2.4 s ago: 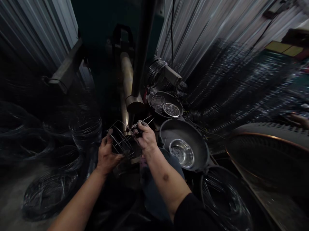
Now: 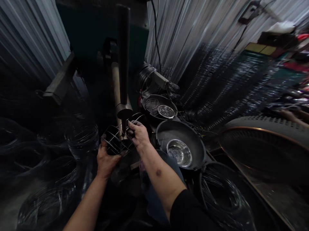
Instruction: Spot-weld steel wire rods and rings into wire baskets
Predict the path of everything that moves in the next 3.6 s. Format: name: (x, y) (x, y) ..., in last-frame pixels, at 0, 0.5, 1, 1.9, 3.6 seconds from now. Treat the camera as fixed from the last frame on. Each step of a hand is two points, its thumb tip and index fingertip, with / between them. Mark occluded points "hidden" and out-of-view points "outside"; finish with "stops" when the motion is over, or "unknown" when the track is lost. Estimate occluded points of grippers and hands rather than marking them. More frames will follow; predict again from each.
steel wire basket frame: (119, 137) (119, 136) (122, 176) (128, 216) (130, 185)
right hand: (127, 120)/(132, 123) (127, 120)/(132, 123) (127, 157)/(129, 153) (130, 225)/(130, 214) (129, 133)/(129, 134)

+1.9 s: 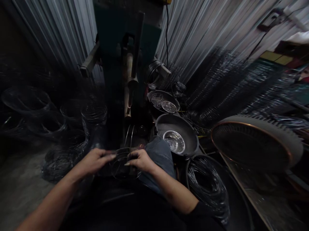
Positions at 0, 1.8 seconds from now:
steel wire basket frame: (124, 160) (128, 143)
left hand: (116, 155)/(118, 155) (124, 110)/(126, 112)
right hand: (125, 165)/(125, 161) (133, 110)/(133, 111)

